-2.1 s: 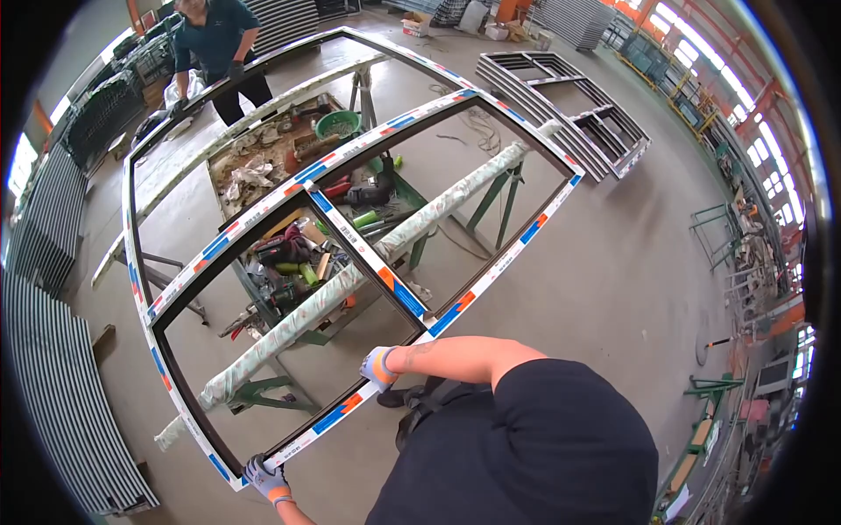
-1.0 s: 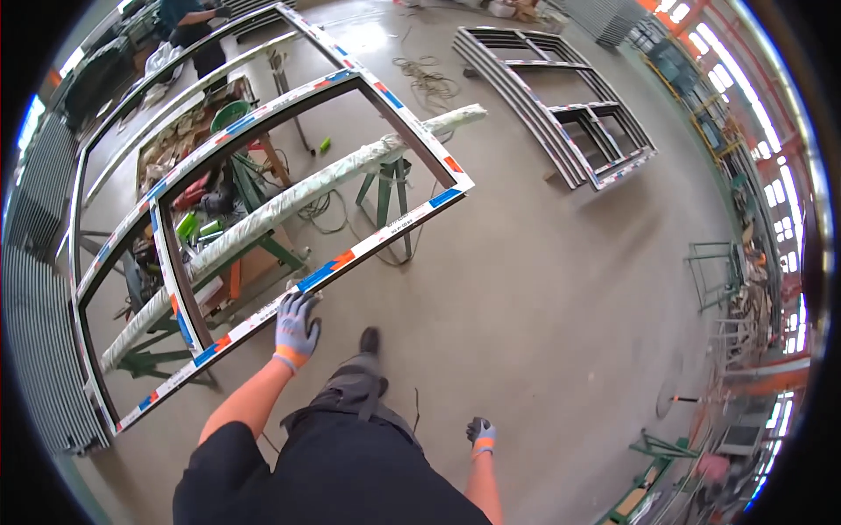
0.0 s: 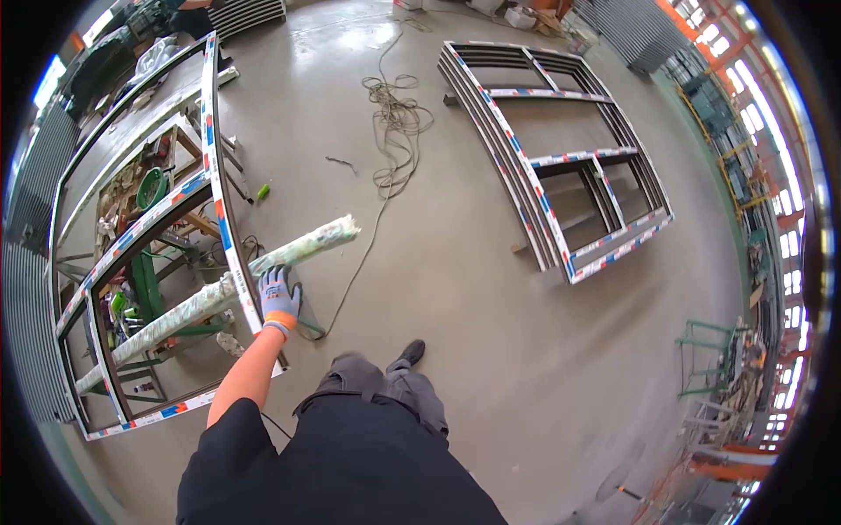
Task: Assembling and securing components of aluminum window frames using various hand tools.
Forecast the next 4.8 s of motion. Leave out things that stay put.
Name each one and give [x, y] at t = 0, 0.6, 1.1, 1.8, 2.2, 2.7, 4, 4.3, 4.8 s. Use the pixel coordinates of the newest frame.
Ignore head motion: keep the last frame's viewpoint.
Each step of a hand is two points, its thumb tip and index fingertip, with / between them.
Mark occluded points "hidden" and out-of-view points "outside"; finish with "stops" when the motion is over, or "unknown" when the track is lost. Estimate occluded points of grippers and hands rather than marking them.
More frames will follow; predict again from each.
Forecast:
brown aluminum window sash: hidden hidden hidden outside outside outside [158, 86] [164, 94] [179, 111]
left hand: [297, 285]/[285, 265] [329, 198]/[316, 191] [325, 188]/[313, 196] [307, 171]/[305, 181] [211, 136]/[198, 140] [214, 126]/[200, 130] [201, 77]/[179, 85] [210, 90]/[197, 100] [230, 92]/[219, 96]
right hand: [452, 463]/[448, 463] [556, 237]/[555, 242] [508, 147]/[509, 151] [398, 76]/[400, 81] [339, 68]/[343, 71] [278, 38]/[282, 40] [215, 59]/[213, 55] [221, 55]/[214, 55] [243, 33]/[237, 36]

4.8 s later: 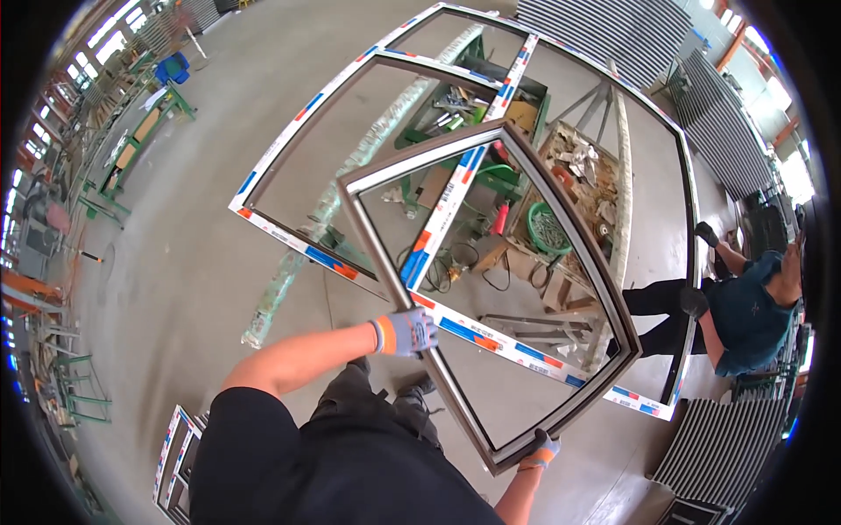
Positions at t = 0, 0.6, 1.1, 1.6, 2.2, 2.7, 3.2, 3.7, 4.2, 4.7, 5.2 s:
brown aluminum window sash: [489, 286] [377, 192] [374, 189] [382, 174] [394, 169] [386, 171] [372, 171] [369, 186] stops
caulking gun with red handle: [501, 217] [501, 217] [501, 217] [497, 209] [494, 200] [508, 198] [552, 260] [568, 326] [450, 350] [495, 347] [572, 259]
left hand: [416, 356]/[424, 340] [300, 293]/[299, 277] [375, 230]/[366, 216] [406, 210]/[396, 198] [411, 205]/[404, 195] [411, 211]/[402, 198] [289, 255]/[276, 243] [307, 279]/[294, 264] [322, 329]/[327, 317] [320, 353]/[321, 345] [282, 380]/[278, 385]
right hand: [536, 431]/[547, 421] [494, 295]/[504, 277] [493, 153]/[493, 143] [530, 142]/[521, 146] [490, 200]/[494, 206] [510, 205]/[507, 207] [541, 273]/[544, 270] [544, 385]/[553, 372] [429, 444]/[458, 408] [476, 427]/[489, 391] [561, 310]/[555, 304]

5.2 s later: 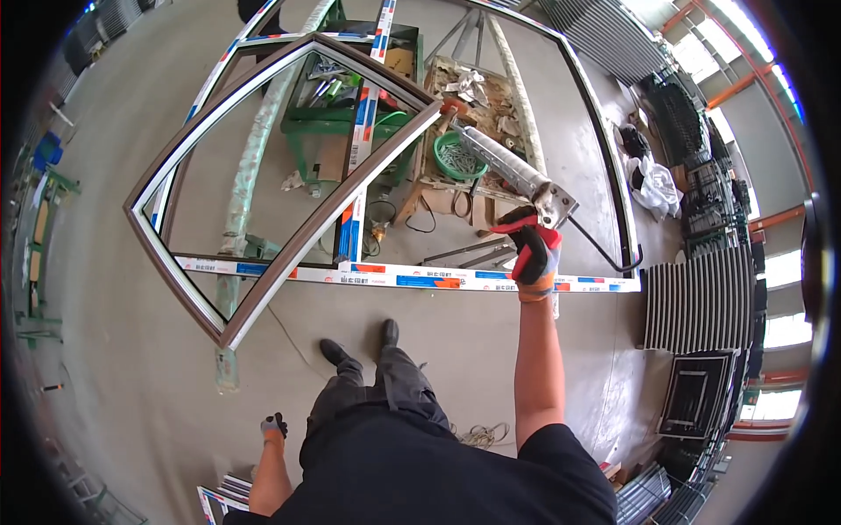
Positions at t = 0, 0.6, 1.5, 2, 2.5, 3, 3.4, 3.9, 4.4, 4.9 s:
caulking gun with red handle: [519, 177] [518, 123] [518, 107] [499, 126] [407, 221] [293, 386] [268, 433] [241, 469] [215, 465] [180, 440]
left hand: [278, 410]/[277, 416] [311, 365]/[311, 367] [316, 364]/[318, 368] [319, 373]/[321, 377] [293, 400]/[298, 402] [263, 434]/[268, 437] [256, 421]/[261, 416] [223, 435]/[241, 424] [192, 442]/[212, 437] [162, 421]/[185, 418]
right hand: [529, 229]/[520, 225] [532, 168]/[521, 164] [545, 142]/[535, 141] [533, 172]/[523, 172] [458, 282]/[449, 259] [339, 450]/[333, 428] [318, 493]/[310, 470] [284, 521]/[277, 507] outside/[238, 512] [209, 500]/[207, 486]

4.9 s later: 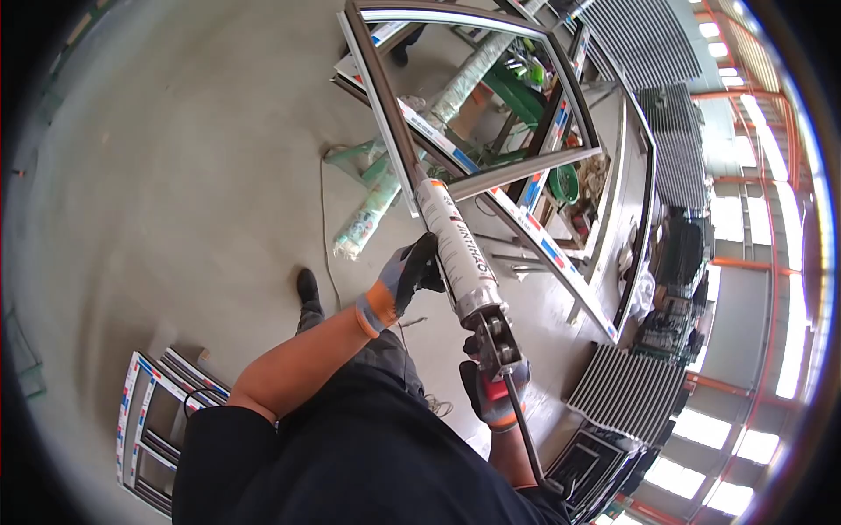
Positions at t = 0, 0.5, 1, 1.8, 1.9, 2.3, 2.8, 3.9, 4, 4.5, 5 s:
caulking gun with red handle: [463, 269] [432, 115] [384, 1] [473, 324] [499, 338] [580, 354] [606, 297] [536, 155] [536, 155] [530, 157] [530, 169]
left hand: [424, 236]/[446, 248] [303, 262]/[317, 266] [250, 320]/[257, 329] [477, 329]/[495, 291] [511, 340]/[533, 306] [594, 351]/[612, 344] [597, 269]/[604, 257] [569, 211]/[567, 202] [569, 210]/[567, 202] [569, 208]/[567, 201] [570, 217]/[567, 209]
right hand: [466, 362]/[476, 339] [429, 188]/[435, 169] [369, 37]/[379, 35] [511, 365]/[507, 349] [536, 378]/[537, 360] [600, 392]/[600, 374] [628, 331]/[623, 319] [557, 157]/[552, 163] [556, 151]/[550, 158] [544, 151]/[542, 155] [556, 190]/[555, 189]

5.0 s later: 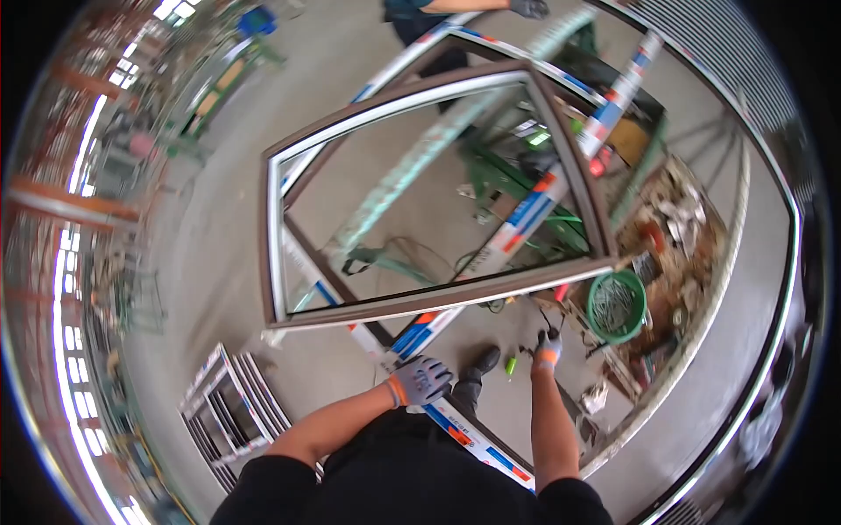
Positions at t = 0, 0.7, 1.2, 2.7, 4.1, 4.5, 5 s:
brown aluminum window sash: [427, 197] [430, 209] [425, 210] [483, 144] [416, 173] [412, 170] [402, 175]
left hand: [445, 390]/[451, 377] [230, 278]/[238, 268] [247, 279]/[250, 276] [151, 265]/[161, 244] [318, 241]/[315, 235] [317, 243]/[317, 236] [310, 248]/[303, 247]
right hand: [545, 331]/[553, 328] [417, 394]/[434, 390] [344, 403]/[358, 400] [192, 271]/[203, 267] [613, 262]/[619, 269] [621, 242]/[631, 249] [632, 246]/[629, 253]

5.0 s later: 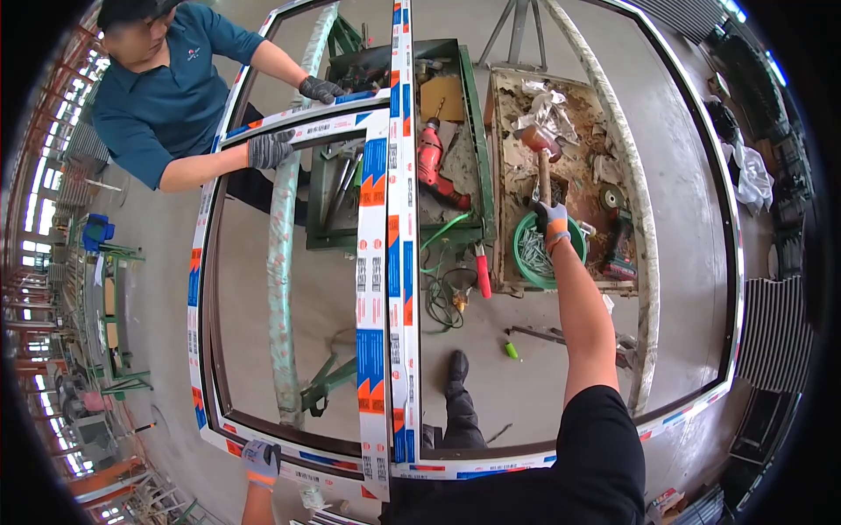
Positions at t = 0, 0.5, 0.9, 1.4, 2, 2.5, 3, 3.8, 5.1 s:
brown aluminum window sash: [296, 295] [285, 316] [259, 356] [276, 358] [288, 362] [296, 380] [275, 391] [275, 398] [250, 387]
rubber mallet with wooden handle: [543, 160] [571, 302] [522, 388] [504, 386] [517, 362] [491, 470] [398, 459] [397, 452] [230, 408]
left hand: [276, 448]/[271, 451] [269, 446]/[264, 444] [266, 446]/[263, 445] [279, 437]/[275, 435] [302, 429]/[297, 422] [303, 428]/[296, 424] [299, 432]/[294, 430] [299, 432]/[297, 430] [300, 445]/[300, 443]
right hand: [537, 201]/[540, 208] [531, 399]/[540, 400] [481, 482]/[488, 486] [473, 475]/[484, 477] [479, 461]/[491, 463] outside/[429, 523] [373, 515]/[389, 512] [372, 503]/[385, 500] [210, 454]/[207, 441]

